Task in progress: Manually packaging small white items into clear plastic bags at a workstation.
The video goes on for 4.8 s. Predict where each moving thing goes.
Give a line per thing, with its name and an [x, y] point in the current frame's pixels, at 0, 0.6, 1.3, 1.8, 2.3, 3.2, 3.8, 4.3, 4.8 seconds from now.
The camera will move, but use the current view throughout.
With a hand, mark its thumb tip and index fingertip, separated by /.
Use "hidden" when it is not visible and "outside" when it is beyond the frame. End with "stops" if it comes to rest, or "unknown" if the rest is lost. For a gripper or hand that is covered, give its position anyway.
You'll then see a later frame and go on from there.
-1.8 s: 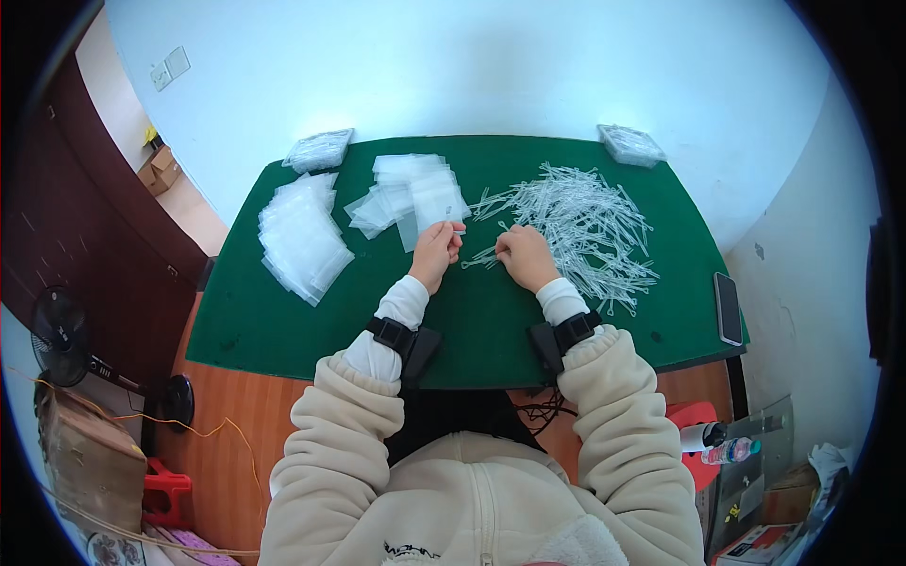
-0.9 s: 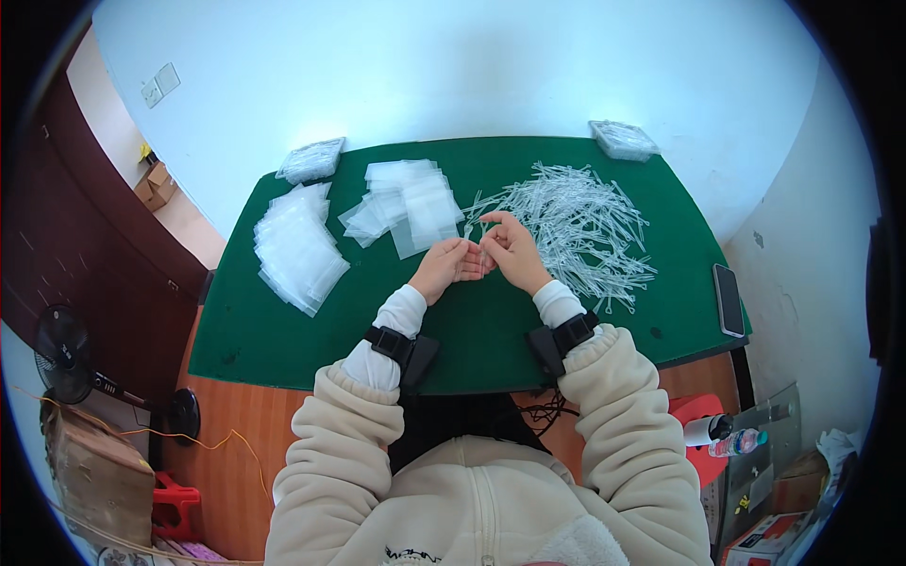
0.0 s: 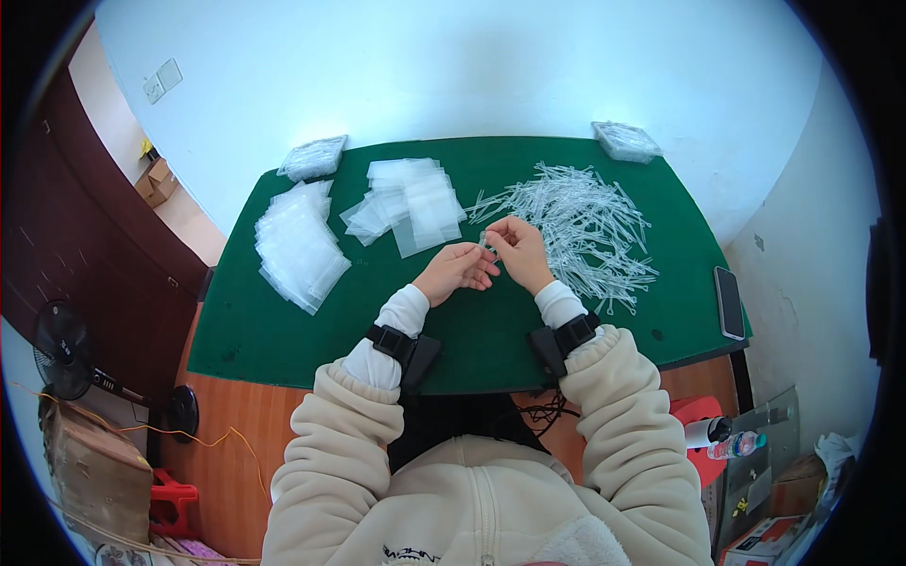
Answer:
bundle of clear plastic ties: [478, 250] [420, 223] [431, 222] [441, 227] [436, 221] [474, 248] [478, 249] [461, 235] [446, 229]
left hand: [480, 248]/[494, 260] [419, 214]/[433, 217] [434, 222]/[448, 229] [442, 224]/[457, 232] [433, 221]/[449, 227] [474, 243]/[490, 254] [478, 244]/[492, 256] [466, 238]/[476, 248] [446, 229]/[458, 234]
right hand: [490, 235]/[490, 235] [485, 251]/[484, 249] [487, 262]/[487, 260] [485, 267]/[486, 265] [483, 266]/[482, 265] [490, 233]/[490, 229] [489, 234]/[487, 229] [495, 235]/[490, 231] [514, 252]/[510, 255]

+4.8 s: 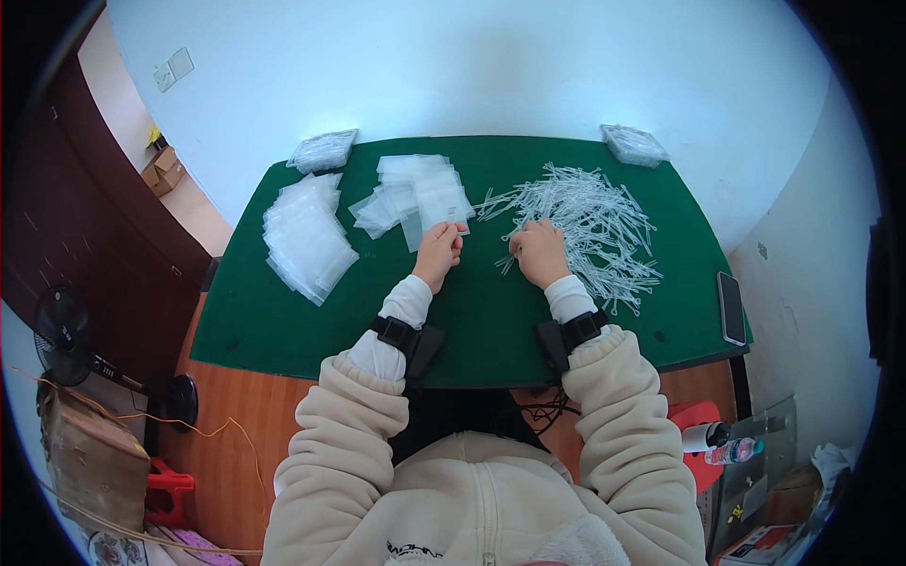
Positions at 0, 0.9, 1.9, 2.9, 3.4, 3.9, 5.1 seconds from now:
bundle of clear plastic ties: [454, 225] [474, 244] [482, 248] [485, 246] [486, 246] [466, 233] [467, 235]
clear plastic loop tie: hidden hidden [498, 283] [498, 283] [498, 283] [498, 283] [491, 263]
left hand: [454, 225]/[465, 231] [476, 239]/[487, 249] [483, 245]/[494, 257] [486, 248]/[498, 253] [485, 246]/[497, 253] [471, 234]/[482, 239] [468, 234]/[479, 241]
right hand: [521, 251]/[517, 253] [488, 251]/[484, 245] [502, 239]/[494, 224] [499, 234]/[502, 220] [499, 235]/[502, 221] [495, 249]/[497, 239] [492, 239]/[492, 233]

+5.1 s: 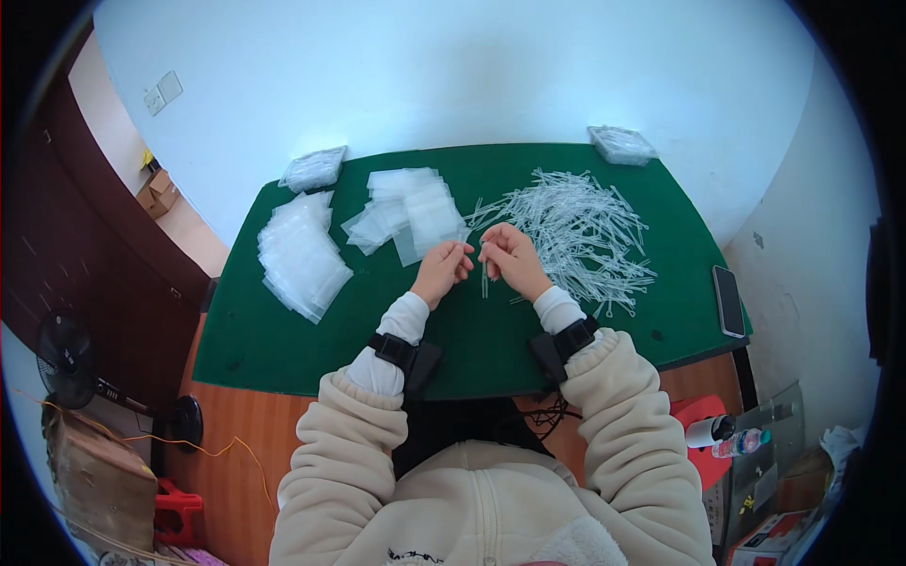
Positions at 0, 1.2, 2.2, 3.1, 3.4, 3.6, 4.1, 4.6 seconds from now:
bundle of clear plastic ties: [460, 246] [477, 264] [456, 249] [468, 262] [472, 264] stops
clear plastic loop tie: hidden hidden [500, 268] [474, 260] [475, 263] hidden hidden hidden
left hand: [461, 245]/[472, 252] [480, 264]/[488, 272] [458, 241]/[469, 246] [472, 257]/[480, 267] [475, 261]/[483, 271] [476, 261]/[485, 271] [479, 265]/[488, 272] [481, 269]/[492, 272]
right hand: [485, 249]/[485, 244] [484, 250]/[480, 247] [519, 253]/[513, 255] [485, 260]/[484, 256] [485, 257]/[485, 247] [486, 257]/[486, 242] [488, 254]/[489, 239] [483, 259]/[485, 249]

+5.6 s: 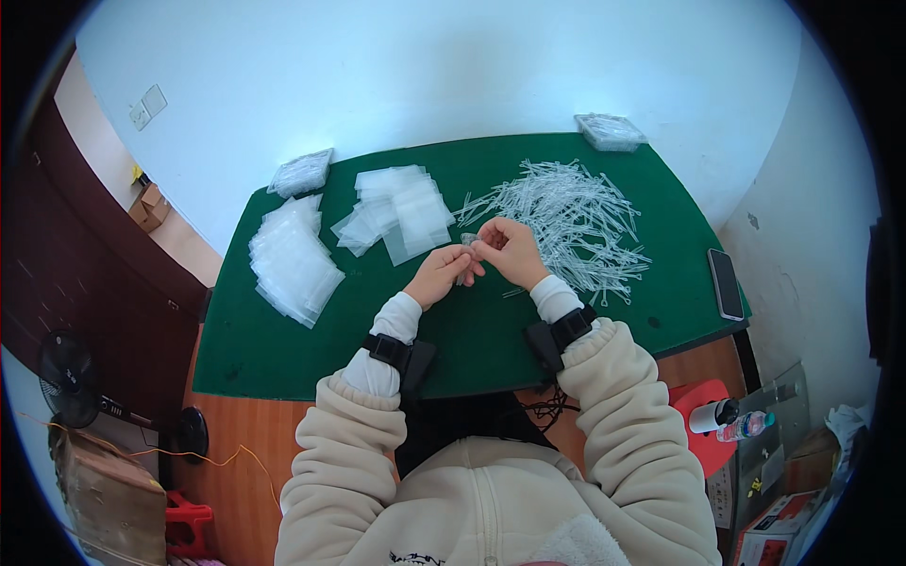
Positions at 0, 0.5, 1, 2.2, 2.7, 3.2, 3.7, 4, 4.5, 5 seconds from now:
bundle of clear plastic ties: [466, 256] [467, 259] [466, 259] [460, 259] [468, 263] [470, 258] [468, 256] [486, 255] [446, 244] [440, 242]
left hand: [471, 255]/[479, 264] [472, 255]/[481, 263] [470, 257]/[482, 258] [465, 255]/[474, 261] [473, 261]/[482, 267] [474, 262]/[487, 257] [473, 267]/[480, 263] [483, 267]/[488, 266] [446, 237]/[455, 236] [441, 236]/[450, 236]
right hand: [475, 247]/[482, 242] [477, 246]/[483, 241] [530, 290]/[521, 270] [484, 260]/[482, 254] [483, 252]/[483, 232] [482, 250]/[478, 236] [476, 254]/[471, 241] [484, 255]/[480, 233] [504, 244]/[500, 241] [491, 245]/[492, 244]

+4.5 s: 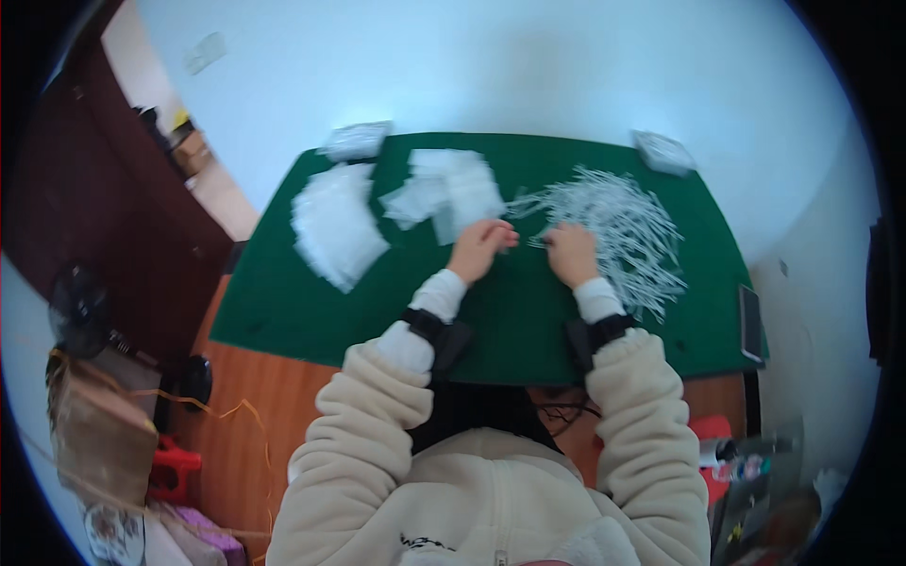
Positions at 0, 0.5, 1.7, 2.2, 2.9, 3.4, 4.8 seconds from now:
bundle of clear plastic ties: [500, 235] [494, 231] [520, 252] [523, 246] [523, 249] [431, 207] [457, 215]
clear plastic zip bag: hidden hidden hidden hidden [476, 214] [474, 214] [515, 256]
left hand: [501, 228]/[509, 229] [496, 226]/[505, 227] [522, 252]/[531, 257] [526, 253]/[534, 253] [525, 257]/[525, 258] [429, 197]/[439, 196] [453, 202]/[463, 204]
right hand: [554, 245]/[550, 241] [543, 244]/[544, 243] [541, 235]/[537, 223] [534, 242]/[535, 237] [526, 250]/[528, 248] [502, 235]/[496, 226] [538, 256]/[555, 246]

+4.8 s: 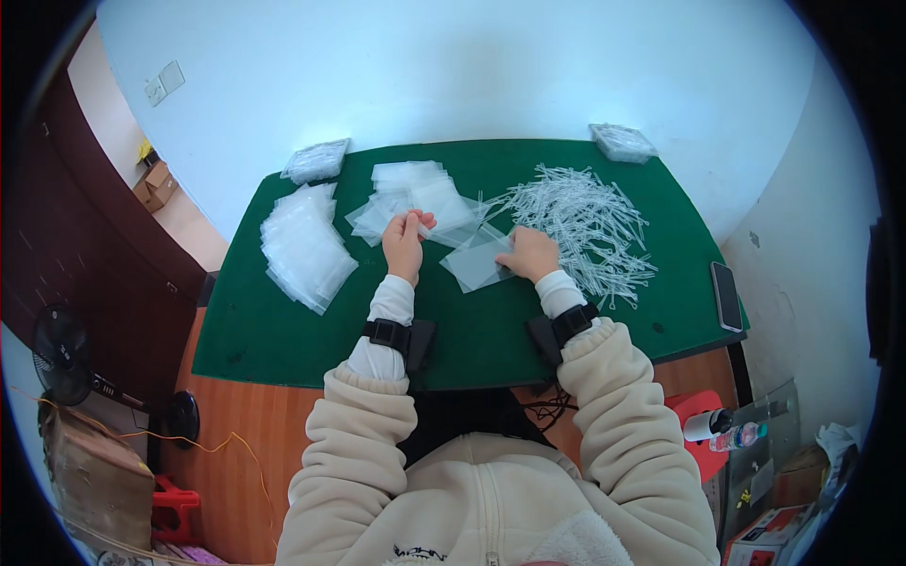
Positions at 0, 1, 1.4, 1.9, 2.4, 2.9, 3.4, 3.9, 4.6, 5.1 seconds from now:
bundle of clear plastic ties: [416, 225] [425, 228] [434, 231] [441, 228] [459, 241] [477, 287] [480, 282] [482, 264] [467, 247] [474, 236]
clear plastic zip bag: [478, 259] [470, 267] [467, 265] [470, 263] [477, 268] [475, 318] [479, 302] [481, 275] [471, 254] [477, 246]
left hand: [411, 213]/[421, 214] [423, 215]/[433, 216] [431, 219]/[441, 219] [434, 219]/[446, 218] [451, 227]/[463, 227] [487, 266]/[493, 275] [474, 282]/[470, 277] [472, 256]/[469, 254] [440, 222]/[439, 226] [439, 218]/[443, 225]
right hand: [501, 257]/[517, 244] [471, 290]/[478, 247] [466, 274]/[477, 225] [466, 262]/[481, 211] [463, 258]/[477, 216] [474, 243]/[477, 253] [478, 248]/[481, 253] [503, 214]/[490, 231] [482, 234]/[485, 243] [507, 212]/[508, 221]

